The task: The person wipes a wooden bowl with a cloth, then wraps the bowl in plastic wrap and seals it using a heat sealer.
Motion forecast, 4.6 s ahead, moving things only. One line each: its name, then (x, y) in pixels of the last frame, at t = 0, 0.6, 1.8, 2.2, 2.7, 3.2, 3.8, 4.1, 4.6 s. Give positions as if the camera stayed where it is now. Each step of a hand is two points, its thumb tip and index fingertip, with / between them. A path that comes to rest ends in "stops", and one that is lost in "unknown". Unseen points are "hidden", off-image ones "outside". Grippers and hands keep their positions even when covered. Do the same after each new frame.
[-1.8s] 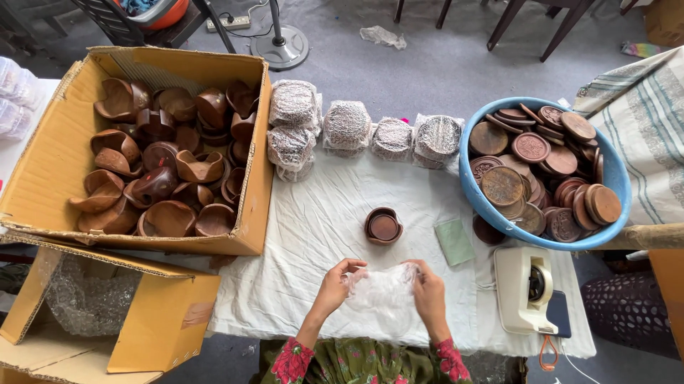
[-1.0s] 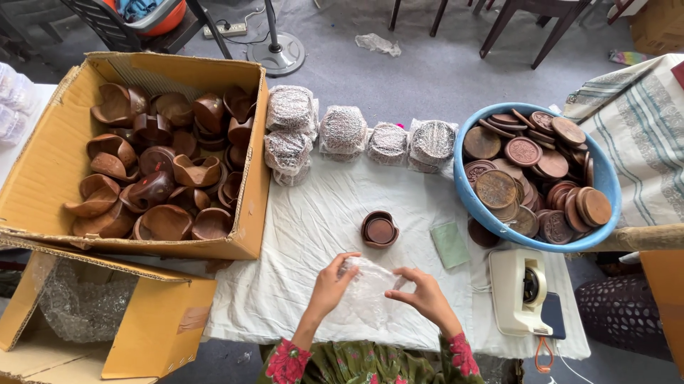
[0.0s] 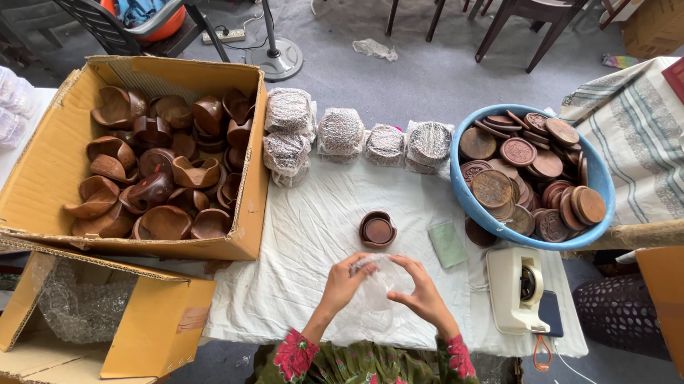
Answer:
clear bubble wrap sheet: (374, 295) (376, 307) (404, 305) (404, 288) (395, 295) (388, 300) (388, 306) (386, 309) (381, 301)
left hand: (374, 265)/(375, 257) (373, 271)/(369, 255) (407, 317)/(399, 298) (401, 294)/(382, 270) (373, 275)/(373, 269) (384, 283)/(383, 273) (384, 287)/(381, 284) (381, 280)/(379, 283) (369, 267)/(368, 248)
right hand: (385, 293)/(391, 257) (399, 280)/(404, 271) (421, 262)/(422, 260) (426, 262)/(422, 261) (417, 272)/(422, 266) (398, 280)/(394, 269) (402, 278)/(400, 278) (399, 281)/(399, 281) (413, 260)/(411, 260)

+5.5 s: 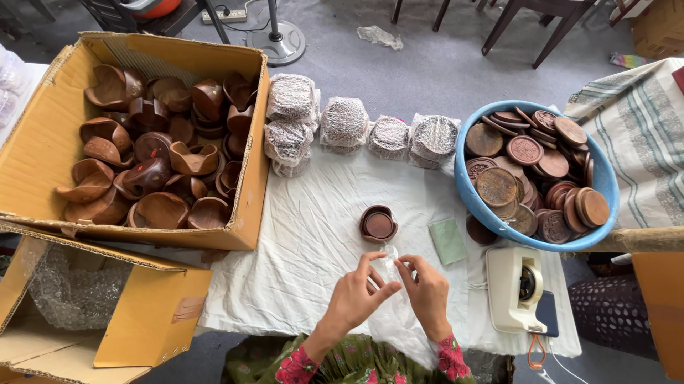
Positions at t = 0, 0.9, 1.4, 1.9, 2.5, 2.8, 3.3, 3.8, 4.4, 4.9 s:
left hand: (399, 285)/(381, 255) (384, 285)/(377, 266) (390, 287)/(384, 272) (390, 289)/(386, 285) (387, 287)/(384, 286) (383, 282)/(378, 281) (383, 277)/(379, 276) (386, 283)/(383, 284) stops
right hand: (398, 264)/(404, 259) (398, 265)/(404, 259) (410, 270)/(413, 272) (403, 275)/(399, 272) (405, 272)/(402, 270) (403, 270)/(408, 262) (416, 268)/(419, 269) (430, 264)/(433, 268) (407, 273)/(411, 272) (404, 275)/(419, 269)

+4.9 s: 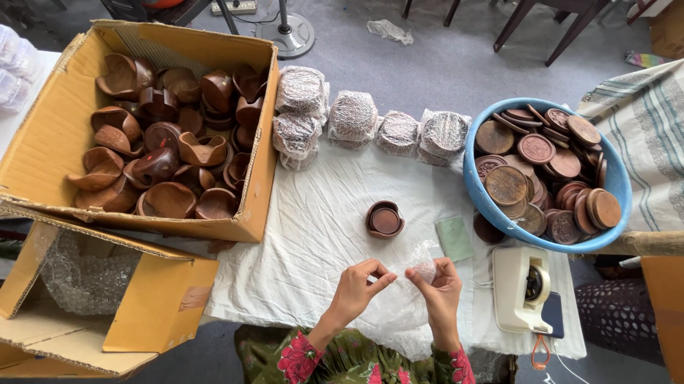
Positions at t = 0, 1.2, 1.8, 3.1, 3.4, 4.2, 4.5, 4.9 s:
clear bubble wrap sheet: (406, 301) (461, 309) (457, 307) (448, 309) (429, 319) (376, 290) (381, 305) (394, 303)
left hand: (394, 275)/(387, 277) (291, 260)/(275, 256) (309, 270)/(306, 263) (238, 297)/(235, 297) (317, 271)/(312, 255) (347, 240)/(336, 242) (351, 241)/(345, 225) (344, 239)/(348, 240)
right hand: (409, 272)/(424, 267) (461, 260)/(466, 258) (453, 256)/(460, 257) (440, 258)/(446, 256) (399, 266)/(398, 257) (411, 289)/(402, 261) (416, 265)/(409, 254) (422, 269)/(424, 253)

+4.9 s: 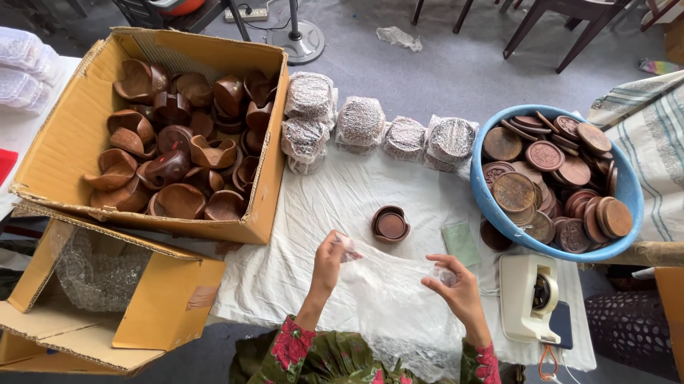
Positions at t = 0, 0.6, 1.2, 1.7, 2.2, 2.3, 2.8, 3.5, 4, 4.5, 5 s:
clear bubble wrap sheet: (398, 307) (385, 298) (390, 294) (381, 290) (368, 279) (362, 277) (362, 281) (357, 286) (361, 274) (375, 256) (367, 259)
round wooden bowl-shaped holder with coasters: (390, 224) (390, 224) (390, 224) (390, 224) (390, 224) (390, 224) (390, 224) (390, 224) (397, 216) (407, 242) (407, 242)
left hand: (348, 243)/(352, 244) (332, 238)/(341, 233) (338, 243)/(343, 243) (325, 245)/(334, 247) (310, 229)/(312, 238) (307, 227)/(307, 236) (302, 232)/(297, 234) (377, 295)/(370, 252) (386, 289)/(376, 239) (397, 274)/(380, 218) (357, 259)/(345, 228)
right hand: (425, 274)/(428, 258) (431, 260)/(426, 258) (435, 251)/(433, 252) (429, 249)/(428, 264) (424, 253)/(422, 245) (420, 257)/(419, 245) (410, 251)/(420, 254) (383, 231)/(405, 201) (381, 232)/(403, 193) (393, 257)/(409, 219) (394, 258)/(411, 220)

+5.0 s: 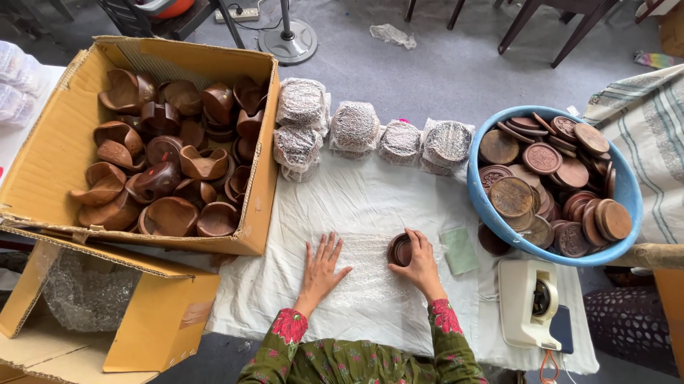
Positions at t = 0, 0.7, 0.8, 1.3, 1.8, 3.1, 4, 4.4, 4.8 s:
clear bubble wrap sheet: (363, 269) (364, 273) (364, 272) (354, 270) (369, 262) (362, 271) (361, 270) (373, 261) (373, 259)
round wooden bowl-shaped holder with coasters: (404, 250) (400, 261) (391, 266) (370, 276) (385, 269) (386, 256) stops
left hand: (353, 269)/(340, 237) (374, 259)/(366, 233) (374, 258)/(365, 237) (364, 242)/(356, 240) (376, 237)/(371, 233) (397, 276)/(375, 235) (368, 273)/(351, 238) (380, 271)/(363, 229) (379, 269)/(361, 229)
right hand: (391, 267)/(407, 228) (391, 278)/(408, 237) (382, 285)/(398, 242) (364, 297)/(365, 263) (376, 292)/(377, 259) (394, 251)/(387, 246) (402, 244)/(400, 242) (384, 255)/(393, 246) (388, 252)/(394, 247)

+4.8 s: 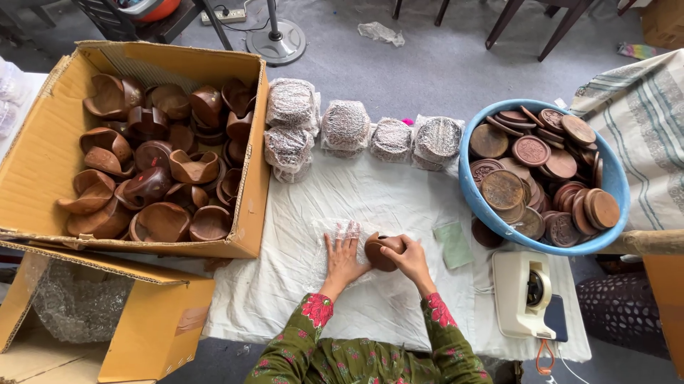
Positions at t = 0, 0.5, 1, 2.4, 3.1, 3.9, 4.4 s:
left hand: (374, 265)/(355, 227) (364, 245)/(358, 225) (370, 251)/(361, 231) (331, 241)/(308, 221) (382, 253)/(376, 229) (382, 253)/(379, 241) (381, 254)/(381, 242)
right hand: (383, 248)/(389, 243) (396, 245)/(397, 239) (385, 241)/(385, 239) (400, 244)/(402, 236) (396, 238)/(393, 233) (393, 258)/(392, 233) (413, 249)/(411, 235)

